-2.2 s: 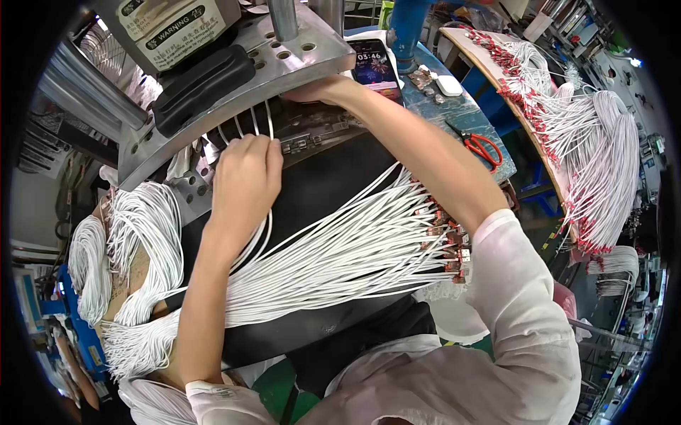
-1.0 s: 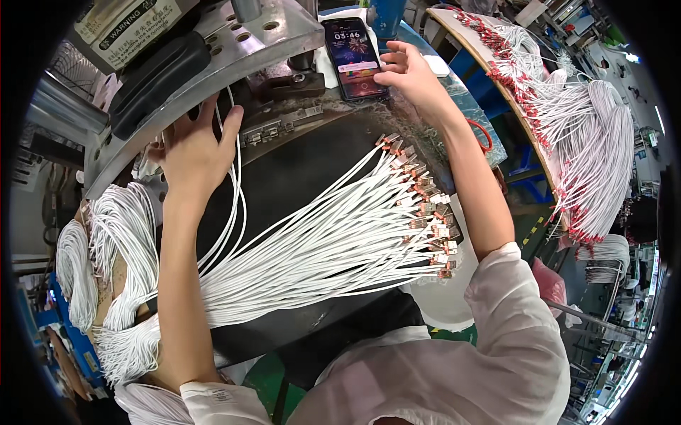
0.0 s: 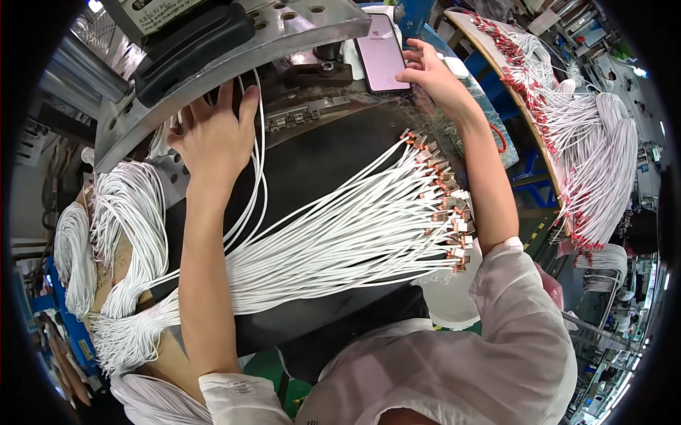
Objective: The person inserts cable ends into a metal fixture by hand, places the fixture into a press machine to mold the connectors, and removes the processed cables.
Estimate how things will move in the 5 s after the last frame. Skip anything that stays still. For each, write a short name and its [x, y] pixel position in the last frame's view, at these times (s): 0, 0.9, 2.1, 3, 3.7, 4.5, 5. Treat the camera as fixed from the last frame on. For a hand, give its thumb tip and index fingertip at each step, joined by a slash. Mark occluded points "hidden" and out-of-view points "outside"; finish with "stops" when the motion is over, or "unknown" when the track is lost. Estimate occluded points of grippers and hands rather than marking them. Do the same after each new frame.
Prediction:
set of four white USB cables: [259, 154] [179, 196] stops
set of four white USB cables: hidden hidden hidden hidden hidden [334, 191] [387, 235]
left hand: [253, 94]/[227, 77] [235, 197]/[213, 164] [301, 362]/[307, 358] [251, 278]/[234, 256] [276, 243]/[268, 234] [244, 227]/[237, 227] [416, 174]/[419, 177]
right hand: [394, 75]/[409, 43] [434, 333]/[383, 308] [389, 360]/[362, 349] [367, 116]/[369, 80] [402, 239]/[382, 176] [414, 177]/[416, 168] [379, 141]/[338, 154]

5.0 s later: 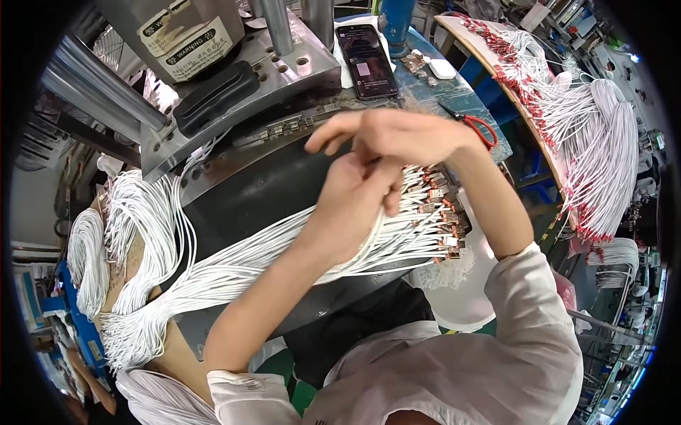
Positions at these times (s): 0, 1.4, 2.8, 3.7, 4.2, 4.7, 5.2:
metal fixture bar: [285, 127] [288, 140] [295, 158] [304, 148] [301, 175] [311, 166] [311, 166]
set of four white USB cables: [179, 197] [179, 197] [179, 197] [179, 197] [179, 197] [185, 167] [201, 160]
set of four white USB cables: [375, 225] [307, 243] [320, 242] [325, 235] [326, 245] [335, 236] [335, 236]
left hand: [397, 166]/[403, 170] [312, 193]/[311, 193] [298, 192]/[305, 198] [267, 199]/[283, 204] [289, 196]/[303, 205] [250, 119]/[244, 100] [264, 134]/[255, 136]
right hand: [353, 135]/[327, 154] [306, 146]/[306, 158] [312, 181]/[308, 169] [308, 168]/[307, 154] [316, 189]/[308, 175] [277, 69]/[272, 58] [290, 78]/[285, 66]

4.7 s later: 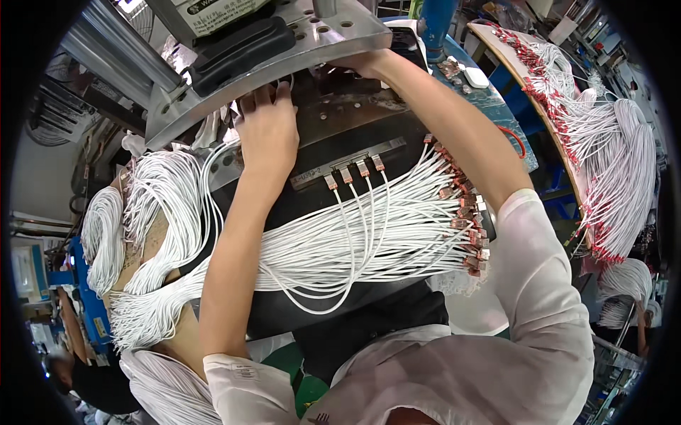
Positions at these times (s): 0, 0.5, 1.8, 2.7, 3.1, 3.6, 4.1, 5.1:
metal fixture bar: [349, 163] [349, 163] [349, 163] [364, 143] [351, 132] hidden hidden hidden
metal fixture bar: hidden [289, 83] [331, 119] stops
set of four white USB cables: [221, 151] [253, 143] [278, 203] hidden hidden hidden hidden hidden
set of four white USB cables: [365, 234] [365, 234] [365, 234] [371, 192] [368, 177] [316, 159] [319, 157] [297, 160]
left hand: [287, 110]/[282, 91] [302, 126]/[293, 127] [312, 209]/[307, 204] [408, 206]/[381, 184] [418, 188]/[389, 163] [309, 104]/[300, 113] [316, 106]/[300, 106] [282, 353]/[290, 335]
right hand: [316, 63]/[311, 52] [328, 73]/[324, 61] [355, 107]/[343, 109] [409, 139]/[393, 128] [385, 130]/[374, 123] [334, 55]/[334, 46] [328, 49]/[323, 42] [435, 285]/[416, 273]

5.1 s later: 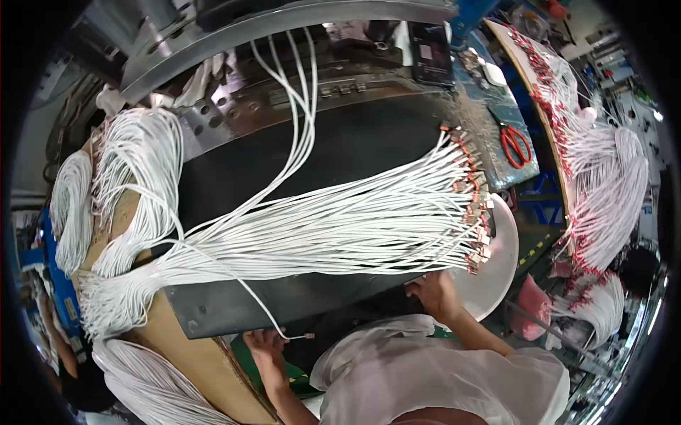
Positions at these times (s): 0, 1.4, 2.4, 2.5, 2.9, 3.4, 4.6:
looped bundle of white cables: [147, 154] [143, 165] [51, 199] [57, 190] [182, 164] [165, 180] [165, 180]
single white USB cable: [264, 308] [264, 308] [151, 314] [197, 311] [410, 141] [448, 135] [427, 141]
left hand: [264, 341]/[270, 320] [152, 241]/[137, 214] unknown
right hand: [426, 276]/[405, 261] [162, 230]/[164, 161] [108, 308]/[108, 284] [128, 327]/[140, 320] [465, 140]/[462, 159] [477, 120]/[460, 127] [421, 43]/[452, 27]

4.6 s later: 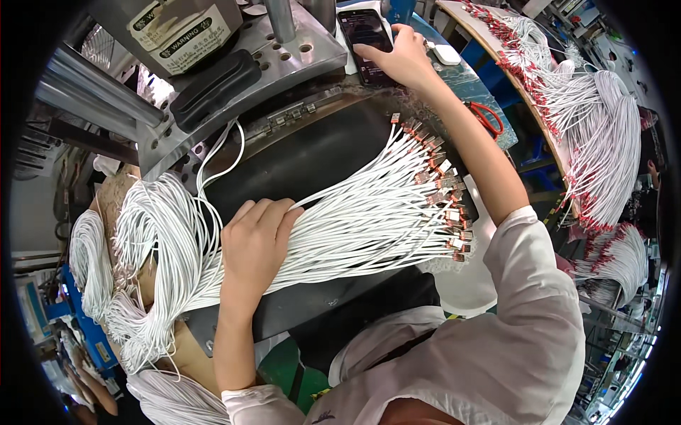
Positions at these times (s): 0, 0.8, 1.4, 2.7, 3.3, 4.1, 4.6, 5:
black smartphone: [367, 47] [382, 57] [388, 60] stops
metal fixture bar: [292, 114] [292, 114] [292, 114] [292, 114] [292, 114] [290, 141] [279, 140] [297, 125]
set of four white USB cables: hidden hidden hidden hidden [417, 148] [321, 234] [319, 233] [319, 247]
left hand: [293, 211]/[287, 205] [294, 217]/[288, 210] [286, 232]/[287, 221] [287, 237]/[287, 222] [381, 207]/[386, 199] [302, 176]/[300, 172] [313, 171]/[312, 167] [315, 191]/[316, 183]
right hand: [364, 46]/[391, 21] [400, 79]/[390, 26] [390, 191]/[384, 173] [400, 61]/[401, 47] [446, 118]/[418, 113] [320, 158]/[320, 146] [310, 148]/[305, 159] [321, 130]/[309, 133]

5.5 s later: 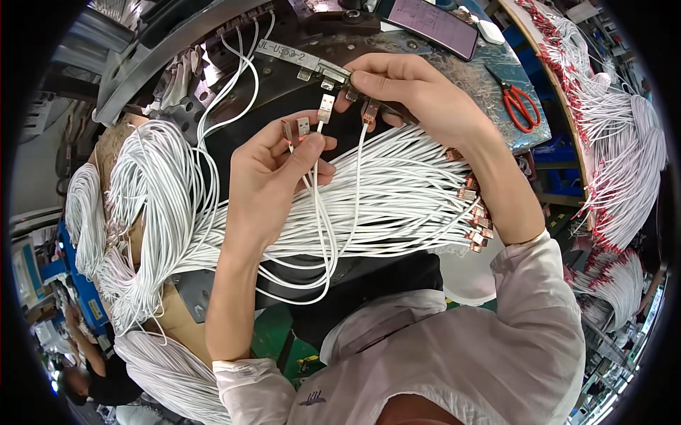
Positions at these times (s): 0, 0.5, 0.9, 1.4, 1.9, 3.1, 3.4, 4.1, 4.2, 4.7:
metal fixture bar: [325, 69] [315, 67] [304, 98] [322, 109] [329, 100] [329, 100] [329, 100] [267, 51] hidden hidden
set of four white USB cables: [328, 212] [327, 208] [343, 209] [359, 201] [368, 176] [368, 176] [368, 176] [331, 107] [296, 67] [267, 113]
left hand: [318, 136]/[321, 120] [311, 135]/[322, 130] [325, 137]/[333, 143] [302, 136]/[314, 139] [291, 121]/[279, 104] [93, 222]/[84, 211] [354, 202]/[354, 178] [378, 141]/[344, 129] [323, 76]/[304, 82] [285, 54]/[268, 63]
right hand: [353, 79]/[338, 87] [348, 86]/[332, 94] [329, 114]/[320, 106] [343, 127]/[338, 105] [316, 73]/[295, 53] [424, 137]/[413, 123] [407, 88]/[399, 63] [314, 35]/[306, 36] [289, 1]/outside outside

